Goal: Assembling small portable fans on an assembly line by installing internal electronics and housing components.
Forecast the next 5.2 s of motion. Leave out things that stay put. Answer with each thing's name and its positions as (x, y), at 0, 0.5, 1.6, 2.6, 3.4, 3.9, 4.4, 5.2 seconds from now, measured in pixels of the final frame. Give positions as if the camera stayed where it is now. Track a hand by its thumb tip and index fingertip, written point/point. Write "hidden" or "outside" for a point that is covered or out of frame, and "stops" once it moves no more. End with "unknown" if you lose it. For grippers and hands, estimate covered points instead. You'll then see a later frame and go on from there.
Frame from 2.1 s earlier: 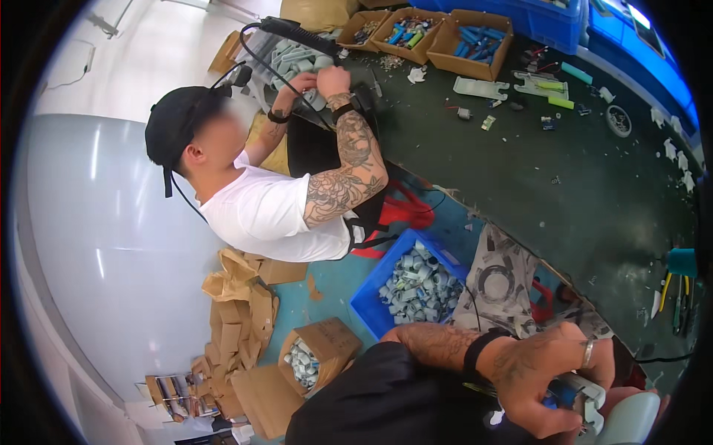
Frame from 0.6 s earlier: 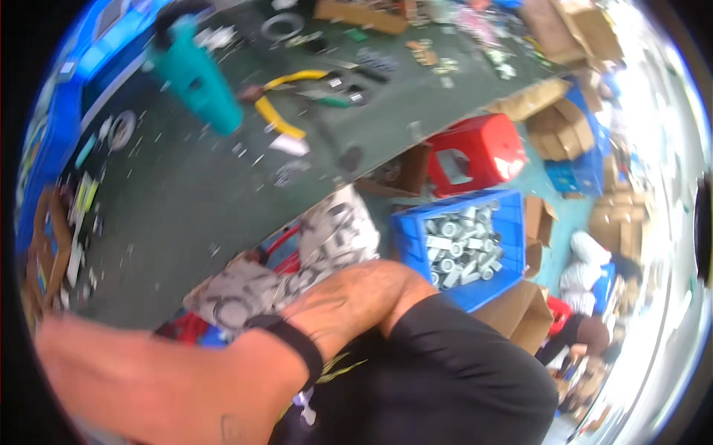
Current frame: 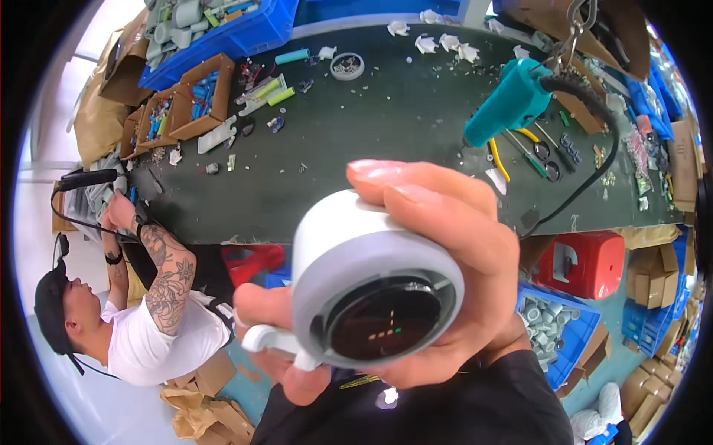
pale handheld fan with open handle: (368, 287) (268, 378) (302, 300) (312, 309) (310, 307) (338, 324) hidden hidden
left hand: (277, 369)/(282, 280) (395, 271)/(392, 230) (300, 323)/(296, 317) (306, 323)/(307, 322) (298, 315)/(303, 311) (330, 323)/(336, 327) (347, 310)/(346, 312) (332, 311)/(334, 307)
right hand: (342, 364)/(406, 198) (347, 431)/(301, 408) (314, 312)/(298, 271) (324, 311)/(307, 282) (329, 303)/(317, 275) (356, 283)/(347, 268) (419, 273)/(417, 264) (435, 280)/(433, 272)

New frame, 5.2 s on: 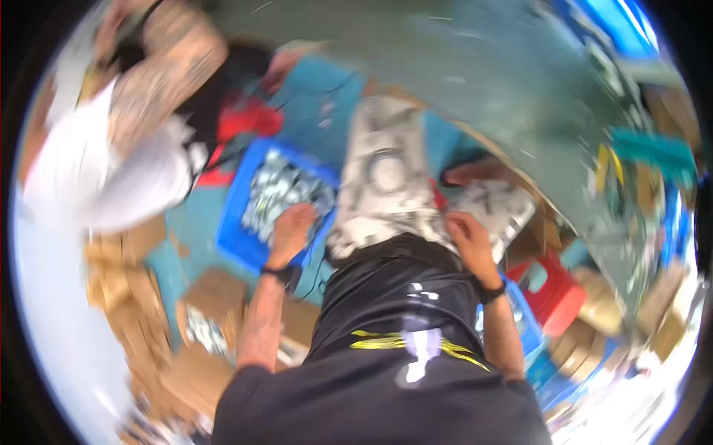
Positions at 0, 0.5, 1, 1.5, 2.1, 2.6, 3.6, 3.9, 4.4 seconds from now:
pale handheld fan with black display: hidden hidden hidden (547, 304) (527, 84) (510, 71) outside (540, 118) (561, 48)
left hand: (308, 215)/(310, 211) (503, 89)/(502, 72) (488, 85)/(477, 83) (498, 111)/(494, 113) (519, 106)/(521, 94) (510, 94)/(510, 85) (515, 29)/(556, 59) (538, 129)/(533, 120) (569, 150)/(557, 142)
right hand: (450, 226)/(448, 217) (485, 252)/(484, 251) (466, 295)/(471, 288) (535, 301)/(541, 286) (535, 126)/(537, 91) (536, 129)/(535, 105) (539, 119)/(537, 100) (556, 134)/(555, 95) (556, 125)/(548, 93)

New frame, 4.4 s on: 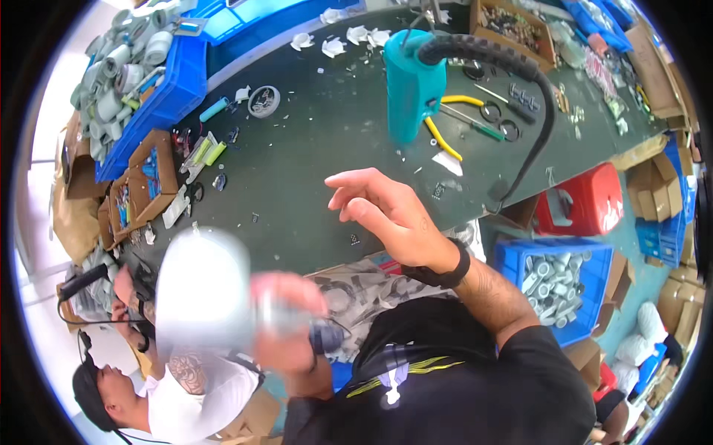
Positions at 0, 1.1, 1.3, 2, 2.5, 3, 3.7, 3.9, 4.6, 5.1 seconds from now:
pale handheld fan with black display: (223, 298) (289, 205) (290, 204) (288, 204) (287, 205) (292, 404) (287, 207) (294, 199) (304, 201) (308, 207)
small green-handled screwdriver: (479, 126) (479, 126) (479, 126) (479, 126) (479, 126) (479, 126) (479, 126) (479, 126) (566, 246) (339, 228)
left hand: (255, 349)/(268, 328) (301, 225)/(303, 191) (302, 225)/(304, 191) (304, 223)/(303, 190) (304, 225)/(303, 191) (226, 394)/(229, 404) (279, 218)/(307, 201) (270, 212)/(313, 196) (283, 204)/(316, 202) (280, 210)/(324, 215)
right hand: (350, 205)/(329, 182) (352, 208)/(336, 189) (351, 210)/(338, 188) (351, 210)/(338, 188) (351, 209)/(338, 188) (345, 210)/(328, 191) (394, 245)/(380, 236) (543, 166)/(538, 161) (532, 229)/(562, 189) (367, 232)/(338, 216)

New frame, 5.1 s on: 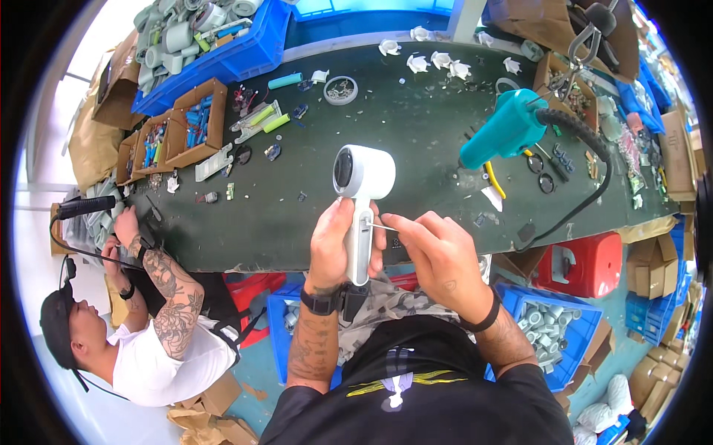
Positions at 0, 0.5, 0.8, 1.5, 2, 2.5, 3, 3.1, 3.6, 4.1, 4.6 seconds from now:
pale handheld fan with black display: (362, 200) (373, 206) (370, 215) (344, 196) (345, 187) (373, 198) (377, 202) (379, 204) (347, 190) (373, 187) (356, 194)
small green-handled screwdriver: (390, 228) (390, 232) (384, 251) hidden hidden (403, 228) hidden hidden hidden hidden hidden
gray handle trim strip: (363, 245) (365, 251) (363, 268) (531, 259) hidden hidden hidden hidden hidden hidden hidden
gray handle trim strip: hidden hidden hidden hidden hidden (373, 242) (375, 243) (374, 246) (413, 323) hidden hidden
left hand: (335, 195)/(373, 212) (348, 201)/(379, 217) (342, 202)/(374, 219) (320, 195)/(369, 190) (334, 202)/(361, 188) (352, 205)/(374, 196) (354, 205)/(374, 193) (354, 205)/(378, 197) (324, 195)/(370, 190) (377, 219)/(374, 185) (373, 216)/(363, 187)
right hand: (411, 239)/(392, 217) (390, 237)/(393, 228) (371, 255)/(403, 258) (537, 260)/(534, 264) (531, 264)/(530, 264) (412, 239)/(418, 237) (396, 233)/(407, 236) (388, 241)/(404, 244) (419, 316)/(439, 308) (535, 262)/(535, 259) (494, 302)/(483, 298)

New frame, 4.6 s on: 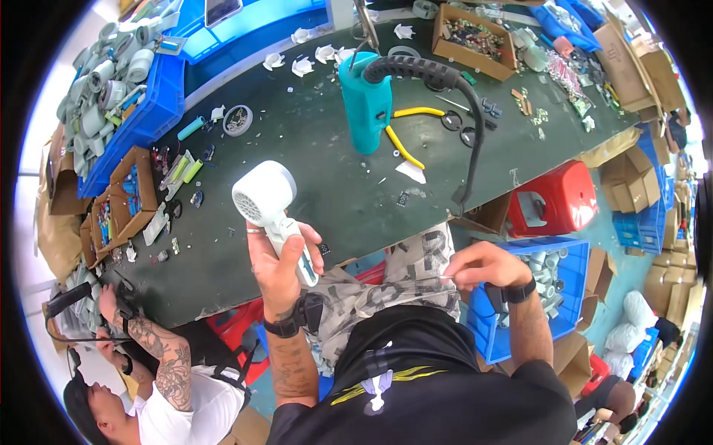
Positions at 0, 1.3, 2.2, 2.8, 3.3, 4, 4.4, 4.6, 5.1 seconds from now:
pale handheld fan with black display: (274, 216) (307, 208) (318, 210) (318, 209) (287, 199) (217, 127) (234, 136) (314, 196) (324, 199)
teal electric screwdriver: (365, 100) (391, 154) (336, 280) (346, 263) (365, 243) (393, 229) (437, 248) (425, 303) (319, 282)
pale fan handle cover: hidden (322, 249) (331, 257) (333, 253) (305, 229) (234, 150) (249, 165) (326, 238) (338, 241)
left hand: (294, 232)/(280, 206) (305, 220)/(319, 210) (323, 222)/(333, 214) (326, 221)/(331, 209) (329, 222)/(310, 204) (251, 145)/(232, 138) (253, 147)/(250, 142) (311, 212)/(327, 201) (326, 219)/(338, 211)
right hand: (458, 274)/(446, 273) (451, 133)/(370, 99) (373, 297)/(347, 211) (356, 276)/(357, 214) (401, 258)/(367, 178) (384, 238)/(362, 177) (396, 259)/(382, 191) (416, 306)/(381, 200) (364, 281)/(333, 188)

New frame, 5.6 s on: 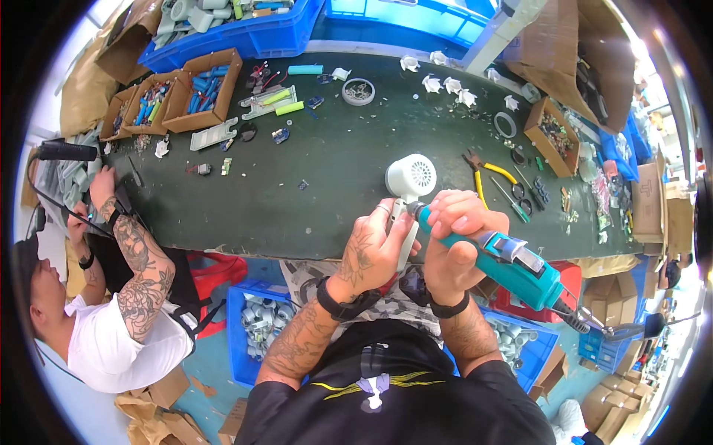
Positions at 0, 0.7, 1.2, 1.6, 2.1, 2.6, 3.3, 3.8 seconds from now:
pale handheld fan with black display: (408, 198) (386, 182) (380, 141) (339, 67) (371, 193) (362, 202) stops
teal electric screwdriver: (495, 255) (540, 242) (534, 216) (512, 189) (505, 180) stops
pale fan handle cover: (404, 238) (387, 213) (376, 170) (340, 89) (388, 225) (379, 233) (439, 271) (435, 272)
left hand: (410, 214)/(407, 213) (409, 212)/(401, 196) (398, 176)/(385, 157) (354, 90)/(341, 78) (350, 202)/(383, 189) (342, 203)/(383, 190) (343, 194)/(380, 187) (343, 195)/(382, 189)
right hand: (457, 266)/(461, 222) (531, 250)/(506, 197) (482, 200)/(480, 176) (462, 195)/(475, 165) (382, 246)/(407, 206) (375, 248)/(397, 214) (460, 266)/(429, 258) (459, 266)/(420, 260)

